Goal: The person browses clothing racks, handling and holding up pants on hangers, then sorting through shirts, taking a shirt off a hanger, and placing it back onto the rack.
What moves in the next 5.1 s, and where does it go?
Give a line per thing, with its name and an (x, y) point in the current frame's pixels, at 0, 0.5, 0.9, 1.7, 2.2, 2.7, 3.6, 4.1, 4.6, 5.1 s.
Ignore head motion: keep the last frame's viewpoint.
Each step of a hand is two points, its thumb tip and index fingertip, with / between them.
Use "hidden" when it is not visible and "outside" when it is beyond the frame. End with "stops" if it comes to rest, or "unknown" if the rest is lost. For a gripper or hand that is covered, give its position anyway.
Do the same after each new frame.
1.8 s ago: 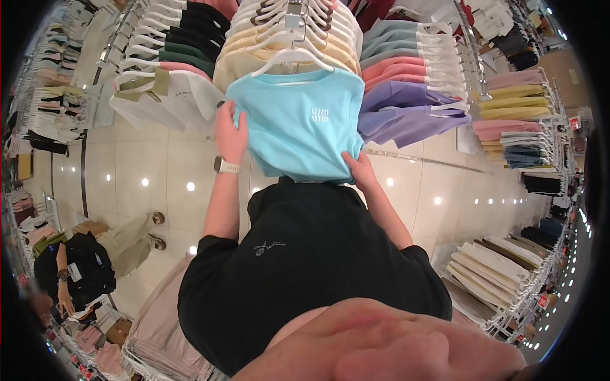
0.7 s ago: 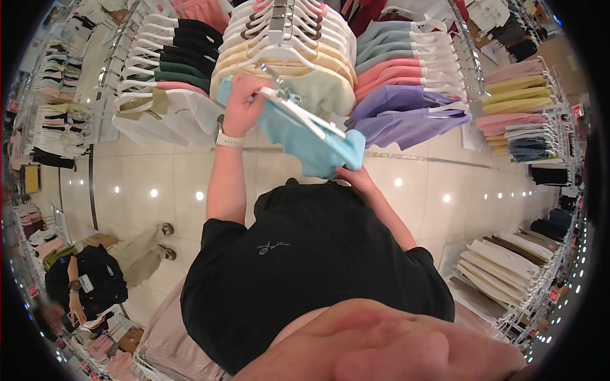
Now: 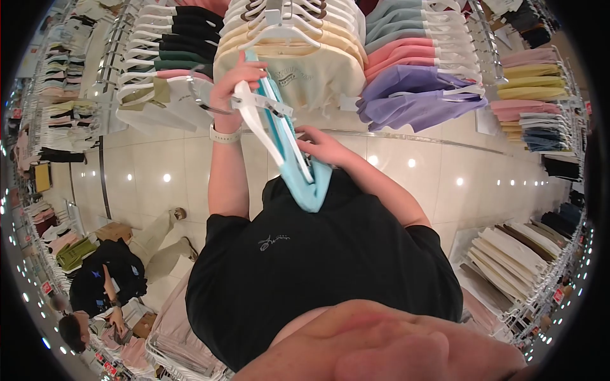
light blue T-shirt and shorts set on hanger: (289, 148) (252, 137) (251, 140) (264, 143) (273, 147) (282, 147) (279, 148) (278, 149) (266, 151) (278, 156)
left hand: (258, 88)/(257, 80) (216, 94)/(213, 82) (203, 102)/(209, 90) (199, 98)/(207, 83) (206, 85)/(214, 73) (192, 80)/(195, 70) (189, 98)/(199, 87) (255, 122)/(261, 112) (212, 100)/(213, 86) (229, 130)/(224, 123)
right hand: (297, 146)/(295, 130) (274, 134)/(265, 126) (291, 145)/(291, 136) (317, 114)/(317, 112) (343, 148)/(331, 131) (364, 150)/(349, 134) (369, 151)/(360, 147) (345, 148)/(341, 133) (317, 194)/(300, 161) (346, 128)/(338, 117)

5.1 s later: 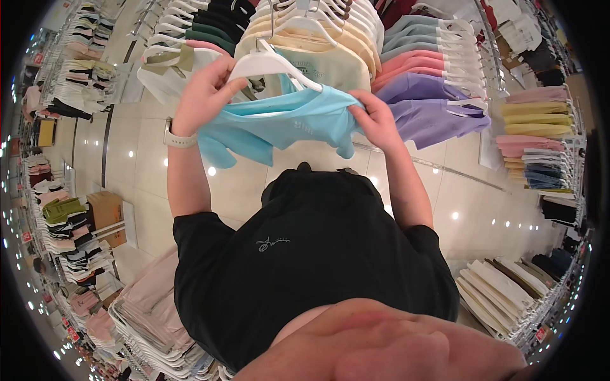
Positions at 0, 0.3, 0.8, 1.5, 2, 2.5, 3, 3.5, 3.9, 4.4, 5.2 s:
light blue T-shirt and shorts set on hanger: (284, 119) (308, 122) (313, 106) (309, 103) (298, 93) (288, 84) (258, 93) (239, 96) (238, 95) (240, 101) (237, 106)
left hand: (245, 81)/(242, 77) (266, 78)/(265, 68) (252, 39)/(258, 39) (221, 38)/(223, 45) (208, 30)/(213, 32) (187, 31)/(195, 31) (176, 39)/(186, 37) (159, 48)/(171, 49) (140, 59)/(152, 55) (149, 65)/(159, 60) (151, 78)/(162, 69)
right hand: (351, 108)/(345, 98) (383, 114)/(379, 104) (369, 121)/(366, 102) (380, 115)/(374, 105) (372, 134)/(363, 128) (385, 116)/(379, 114) (329, 123)/(332, 112) (265, 141)/(263, 128) (306, 138)/(302, 129) (330, 150)/(325, 144) (328, 112)/(335, 86)

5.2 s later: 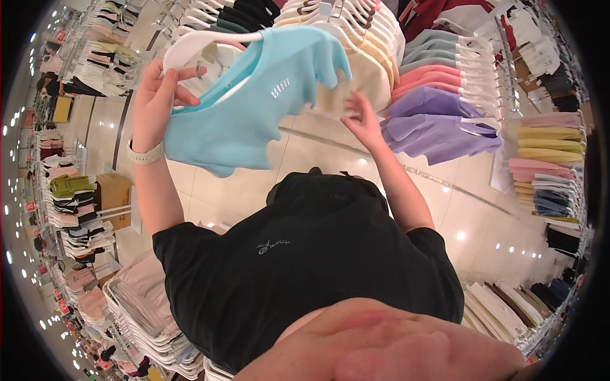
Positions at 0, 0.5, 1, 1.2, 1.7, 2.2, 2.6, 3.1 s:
light blue T-shirt and shorts set on hanger: (253, 103) (268, 106) (277, 106) (283, 102) (279, 81) (313, 75) (322, 64) (325, 56)
left hand: (173, 67)/(184, 60) (173, 74)/(187, 64) (190, 59)/(206, 50) (198, 53)/(212, 46) (262, 59)/(265, 61) (307, 40)/(305, 44) (311, 48)/(309, 49) (310, 47)/(316, 44)
right hand: (342, 118)/(352, 93) (312, 121)/(318, 106) (341, 145)/(340, 139) (367, 145)/(365, 141) (355, 87)/(353, 63) (360, 72)/(362, 67) (357, 72)/(358, 69) (355, 66)/(355, 62)

